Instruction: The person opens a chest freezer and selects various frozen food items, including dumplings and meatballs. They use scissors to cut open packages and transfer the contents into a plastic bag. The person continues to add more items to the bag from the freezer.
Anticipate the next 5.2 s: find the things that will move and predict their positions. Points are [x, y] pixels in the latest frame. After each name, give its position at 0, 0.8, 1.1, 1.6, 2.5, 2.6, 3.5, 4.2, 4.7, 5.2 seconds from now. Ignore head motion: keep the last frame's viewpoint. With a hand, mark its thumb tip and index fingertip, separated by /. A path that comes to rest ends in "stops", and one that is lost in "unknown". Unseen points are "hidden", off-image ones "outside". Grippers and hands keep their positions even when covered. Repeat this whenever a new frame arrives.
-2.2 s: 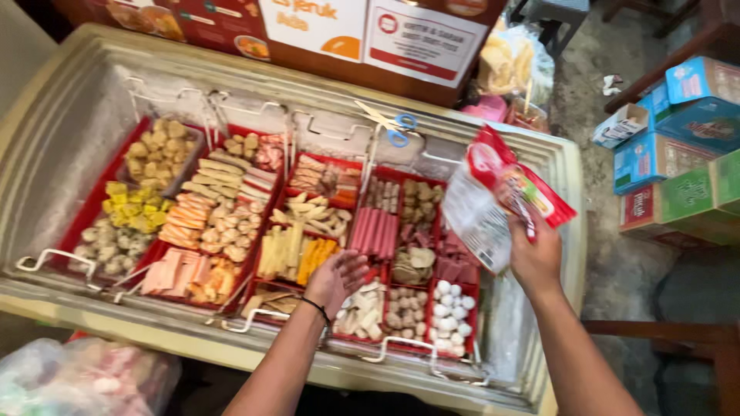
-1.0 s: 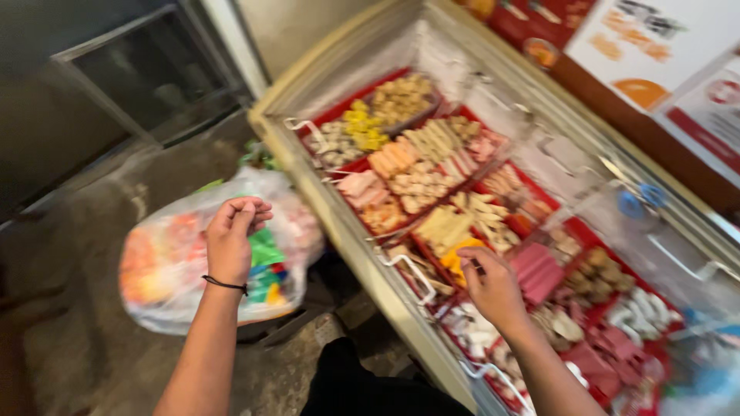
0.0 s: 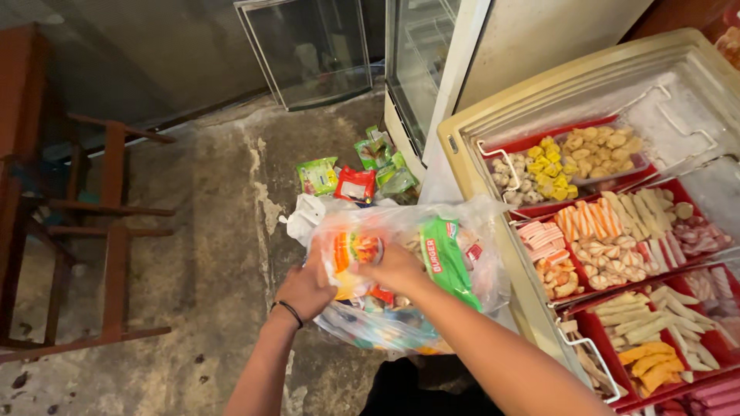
orange frozen food packet: [351, 259] [431, 314] [556, 345] [620, 390] outside outside outside hidden hidden hidden
large translucent plastic bag of packets: [405, 277] [367, 269] [373, 238] [373, 238] [373, 238] [373, 238] [373, 238] [389, 276] [397, 274] [398, 272]
green frozen food packet: [445, 261] [445, 261] [445, 261] [445, 261] [445, 261] [445, 261] [445, 261] [417, 258] [379, 231] [396, 278]
left hand: [334, 289]/[310, 234] [383, 295]/[369, 244] [516, 303]/[505, 256] [635, 377]/[633, 351] [665, 358]/[651, 370] [708, 386]/[679, 397] [540, 296]/[536, 292] [368, 336]/[373, 243] [369, 263]/[364, 231] [365, 275]/[385, 251]
right hand: [354, 270]/[371, 245] [447, 320]/[451, 292] [580, 379]/[583, 330] [661, 395]/[633, 376] outside outside outside [425, 260]/[434, 253] [403, 254]/[407, 259] [444, 222]/[444, 219]

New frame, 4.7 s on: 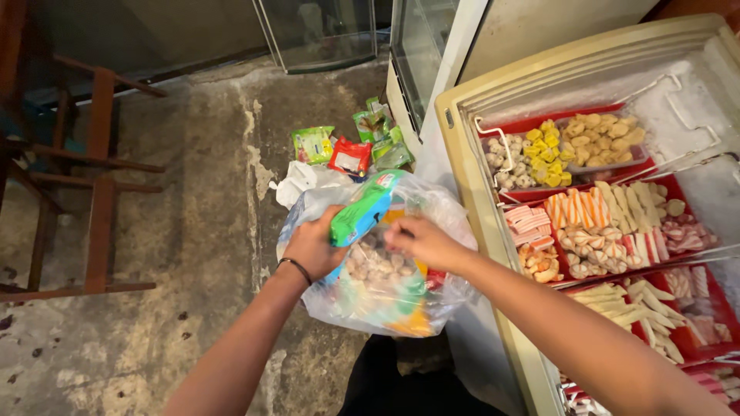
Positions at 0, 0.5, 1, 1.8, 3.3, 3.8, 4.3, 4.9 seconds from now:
large translucent plastic bag of packets: [376, 257] [379, 253] [381, 250] [375, 244] [391, 248] [396, 252] [396, 254] [393, 246]
green frozen food packet: [364, 210] [376, 259] [412, 242] [403, 238] stops
red chicken dumpling packet: hidden hidden hidden hidden [562, 263] [560, 272] [633, 259] [573, 285]
left hand: [348, 242]/[346, 209] [342, 255]/[365, 232] [419, 286]/[418, 251] [394, 277]/[405, 251] [416, 269]/[424, 241] [396, 296]/[427, 248] [390, 295]/[421, 247] [390, 292]/[422, 242]
right hand: [384, 236]/[388, 241] [432, 207]/[433, 204] [445, 253]/[447, 203] [423, 234]/[437, 218] [594, 254]/[576, 240] [578, 257]/[559, 250] [651, 249]/[636, 249] [489, 285]/[496, 279]

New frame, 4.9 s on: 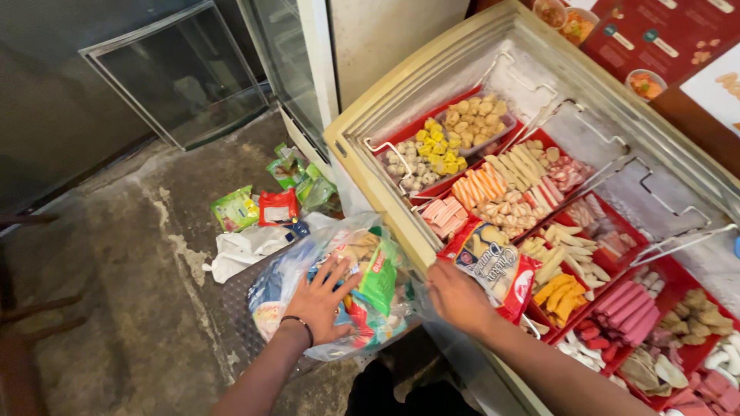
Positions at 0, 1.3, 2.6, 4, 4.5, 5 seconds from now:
large translucent plastic bag of packets: [333, 289] [307, 289] [277, 326] [367, 270] hidden hidden
green frozen food packet: [372, 266] [372, 266] [269, 296] hidden hidden hidden
red chicken dumpling packet: [491, 266] [491, 266] [491, 266] [502, 293] [492, 296] [493, 294]
left hand: [347, 333]/[357, 274] [229, 313]/[219, 328] [240, 320]/[229, 308] [575, 266]/[568, 263] [526, 308]/[526, 282] [500, 305]/[521, 277]
right hand: [433, 286]/[436, 278] [388, 214]/[410, 231] [299, 278]/[324, 284] [711, 261]/[725, 250] outside [714, 294]/[736, 281]

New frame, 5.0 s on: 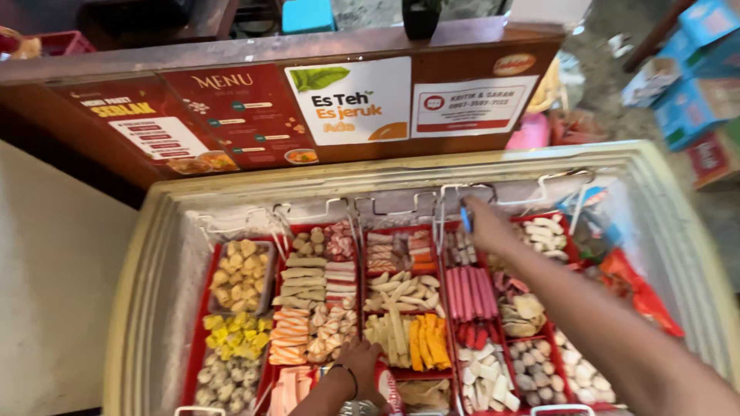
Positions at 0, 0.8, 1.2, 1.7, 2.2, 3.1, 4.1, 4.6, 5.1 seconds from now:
red chicken dumpling packet: [376, 395] [362, 390] [345, 405] [367, 335] [362, 322] [388, 290] [380, 330] [421, 350] [415, 361]
blue-handled scissors: [466, 216] [421, 333] [384, 347] [377, 253] [421, 234] [448, 250] [419, 309] [499, 378] outside
left hand: [384, 408]/[378, 353] [381, 358]/[369, 355] [346, 333]/[345, 331] [353, 306]/[349, 286] [356, 269]/[349, 272] [371, 264]/[370, 262] [356, 302]/[350, 303] [388, 322]/[386, 322] [373, 344]/[371, 343]
right hand: [465, 229]/[464, 206] [416, 354]/[417, 331] [369, 403]/[374, 356] [373, 296]/[379, 277] [440, 250]/[408, 222] [460, 276]/[436, 242] [445, 315]/[407, 278] [480, 396]/[472, 347] outside/[564, 393]

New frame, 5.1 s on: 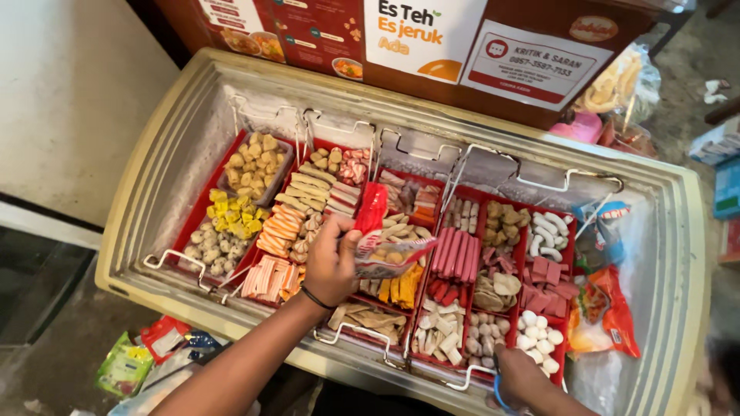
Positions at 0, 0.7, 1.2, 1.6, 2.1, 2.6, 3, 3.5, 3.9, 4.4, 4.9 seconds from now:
red chicken dumpling packet: [387, 245] [318, 252] [300, 242] [250, 276] [271, 261] [261, 219] [293, 229] [293, 234] [295, 232] [287, 223] [275, 242]
blue-handled scissors: [499, 387] [469, 345] hidden hidden hidden hidden hidden hidden hidden hidden hidden
handful of pale dumplings: hidden hidden hidden hidden hidden hidden hidden hidden hidden [306, 180] [335, 162]
left hand: [356, 227]/[354, 229] [284, 237]/[285, 243] [271, 235]/[275, 241] [189, 235]/[194, 235] [216, 255]/[249, 246] [234, 203]/[274, 199] [279, 225]/[300, 224] [266, 216]/[297, 220] [268, 209]/[299, 215] [254, 207]/[275, 202] [234, 232]/[250, 224]
right hand: [491, 400]/[501, 362] [485, 350]/[485, 352] [319, 275]/[326, 225] [277, 271]/[271, 261] [224, 239]/[251, 240] [254, 182]/[253, 185] [293, 231]/[292, 187] [299, 222]/[295, 213] [281, 236]/[289, 228] [281, 158]/[278, 159] [331, 141]/[328, 137]

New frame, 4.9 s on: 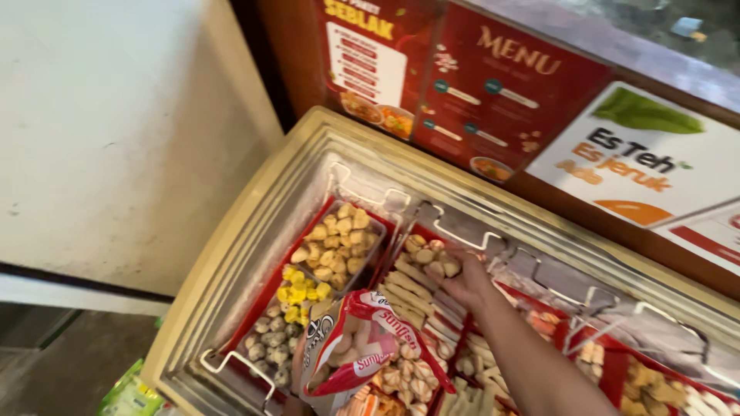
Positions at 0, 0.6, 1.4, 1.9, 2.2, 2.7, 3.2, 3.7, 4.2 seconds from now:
red chicken dumpling packet: [353, 347] [291, 341] [300, 330] [359, 324] [362, 379] [386, 389] [408, 373] [405, 378] [359, 334]
handful of pale dumplings: [443, 267] [423, 245] stops
left hand: [308, 324]/[326, 315] [284, 331]/[302, 319] [270, 339]/[284, 321] [322, 325]/[344, 320] [336, 346]/[364, 345] [340, 358]/[381, 351] [357, 350]/[384, 341] [360, 341]/[389, 333] [309, 332]/[336, 319]
right hand: [451, 251]/[446, 242] [364, 256]/[364, 252] [304, 278]/[308, 259] [437, 254]/[427, 256] [389, 407]/[380, 388] [410, 402]/[409, 392] [410, 381]/[401, 365] [418, 383]/[407, 356] [464, 260]/[450, 269]

